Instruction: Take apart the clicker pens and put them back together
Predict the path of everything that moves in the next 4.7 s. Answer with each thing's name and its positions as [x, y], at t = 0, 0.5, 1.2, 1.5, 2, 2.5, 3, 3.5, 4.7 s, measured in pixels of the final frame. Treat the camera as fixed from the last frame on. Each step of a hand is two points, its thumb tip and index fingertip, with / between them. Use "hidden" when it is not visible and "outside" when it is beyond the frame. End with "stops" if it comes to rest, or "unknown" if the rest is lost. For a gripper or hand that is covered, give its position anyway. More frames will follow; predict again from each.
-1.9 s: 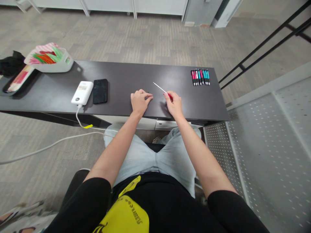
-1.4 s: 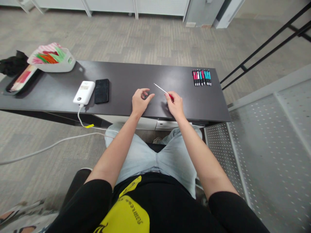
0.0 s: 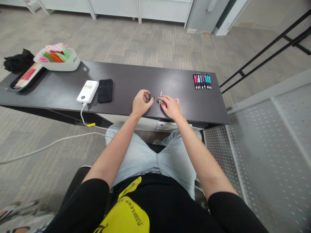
red pen barrel: [164, 104] [162, 104] [169, 96] [169, 95] [166, 94] [161, 94] [170, 97] [165, 98] [165, 98]
left hand: [152, 101]/[150, 96] [152, 102]/[151, 95] [151, 96]/[147, 93] [149, 88]/[144, 92] [150, 88]/[145, 94] [147, 88]/[147, 94] [147, 89]/[147, 94] [147, 89]/[147, 94] [144, 94]/[146, 96]
right hand: [161, 103]/[156, 100] [159, 104]/[155, 100] [166, 99]/[164, 93] [168, 96]/[164, 94] [166, 98]/[164, 98] [165, 95]/[162, 95] [174, 98]/[171, 98] [171, 101]/[168, 95] [179, 97]/[177, 95]

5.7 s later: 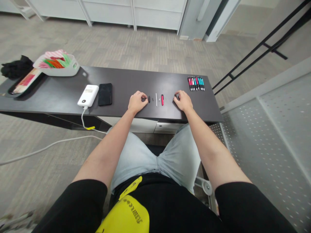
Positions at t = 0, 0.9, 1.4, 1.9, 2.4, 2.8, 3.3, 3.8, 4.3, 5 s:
red pen barrel: [162, 100] [162, 100] [162, 100] [162, 100] [177, 86] [171, 73] [161, 77] [160, 79] [163, 74] [164, 74]
white ink refill: [156, 100] [156, 100] [156, 100] [156, 100] [156, 100] [156, 100] [156, 100] [156, 100] [156, 100] [162, 90]
small white clicker piece: [159, 100] [159, 100] [159, 100] [159, 100] [156, 85] [153, 72] [155, 73] [157, 77] hidden hidden
left hand: [146, 100]/[146, 100] [144, 101]/[145, 99] [146, 100]/[146, 99] [146, 100]/[146, 96] [160, 102]/[159, 101] [152, 74]/[151, 75] [156, 75]/[156, 76] [160, 79]/[155, 81] [157, 92]/[156, 89] [159, 90]/[156, 91]
right hand: [175, 98]/[173, 96] [174, 98]/[172, 96] [171, 101]/[170, 97] [161, 107]/[158, 96] [179, 84]/[174, 88] [172, 66]/[169, 79] [157, 80]/[155, 84] [155, 83]/[153, 85] [159, 77]/[159, 80] [161, 77]/[160, 80]

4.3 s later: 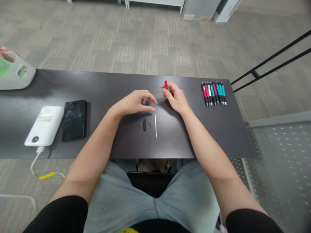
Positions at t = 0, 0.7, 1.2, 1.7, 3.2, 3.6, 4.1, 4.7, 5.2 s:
red pen barrel: [167, 87] [168, 86] [164, 94] [159, 95] [159, 95] [158, 96] [159, 95] [163, 90] [163, 90]
white ink refill: [155, 126] [165, 113] [137, 64] [146, 80] [153, 89] [153, 90] [154, 89] [161, 79] [161, 79]
small metal spring: [150, 125] [150, 125] [150, 125] [150, 125] [150, 125] [150, 125] [150, 125] [153, 117] [155, 111]
left hand: [157, 110]/[155, 105] [160, 110]/[155, 109] [146, 76]/[145, 80] [160, 91]/[154, 88] [158, 85]/[149, 86] [160, 85]/[148, 87] [162, 90]/[150, 89] [150, 126]/[151, 123] [156, 114]/[151, 113]
right hand: [160, 89]/[158, 89] [163, 89]/[160, 88] [158, 97]/[153, 91] [154, 100]/[153, 97] [154, 101]/[152, 98] [154, 101]/[152, 98] [154, 101]/[152, 99] [158, 93]/[154, 88] [158, 93]/[155, 90]

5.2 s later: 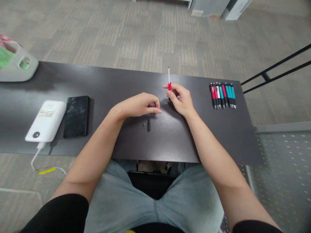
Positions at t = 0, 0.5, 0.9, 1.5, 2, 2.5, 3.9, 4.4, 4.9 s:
white ink refill: [169, 78] [159, 86] [158, 86] [157, 88] [158, 91] [164, 84] [159, 85] [159, 85] [160, 88]
black pen grip section: [149, 125] [149, 125] [149, 125] [149, 125] [149, 125] [149, 125] [145, 73] [145, 74] [154, 82]
small metal spring: [160, 111] [149, 76] [149, 78] [149, 84] [155, 89] [161, 80] [154, 80] [154, 81] hidden
left hand: [161, 114]/[156, 113] [152, 77]/[145, 78] [155, 78]/[145, 80] [150, 87]/[147, 84] [157, 92]/[152, 89] [148, 132]/[146, 116] [146, 64]/[140, 72] [145, 65]/[140, 74] [158, 77]/[148, 82]
right hand: [165, 92]/[160, 88] [161, 96]/[157, 93] [160, 97]/[157, 93] [162, 96]/[157, 92] stops

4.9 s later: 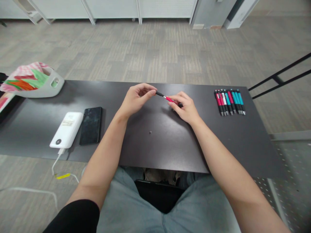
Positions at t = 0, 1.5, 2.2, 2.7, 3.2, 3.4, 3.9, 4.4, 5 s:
black pen grip section: [159, 94] [163, 98] stops
left hand: [163, 89]/[154, 93] [163, 98]/[159, 97] [163, 101]/[161, 99] [161, 101]/[161, 99] [166, 100]/[161, 99] [164, 101]/[161, 101] [162, 101]/[160, 100] [162, 100]/[160, 100] [164, 99]/[160, 101]
right hand: [167, 103]/[164, 99] [167, 102]/[168, 103] stops

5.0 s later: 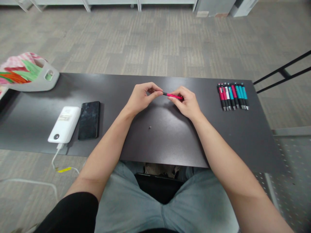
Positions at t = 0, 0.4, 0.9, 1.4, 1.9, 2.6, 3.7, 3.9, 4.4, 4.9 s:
red pen barrel: [175, 96] [174, 96] [182, 91] [181, 130] [177, 131] [174, 129] stops
black pen grip section: [164, 94] [164, 94] [172, 82] [167, 123] [162, 126] stops
silver pen tip cone: [150, 127] [150, 127] [150, 127] [151, 124] [154, 127] [156, 131] stops
left hand: [164, 93]/[159, 95] [165, 94]/[159, 93] [157, 132]/[152, 122] [153, 125]/[151, 124] [158, 125]/[151, 125] [161, 131]/[155, 129] [159, 134]/[156, 131] [159, 133]/[156, 131] [161, 127]/[155, 133] [160, 129]/[156, 134]
right hand: [166, 97]/[169, 99] [166, 96]/[170, 98] [173, 89]/[177, 93] [172, 130]/[172, 128] [168, 133]/[168, 130] [168, 131]/[164, 129] [166, 130]/[167, 131] [167, 130]/[167, 133] [166, 132]/[167, 131] [166, 128]/[168, 132]

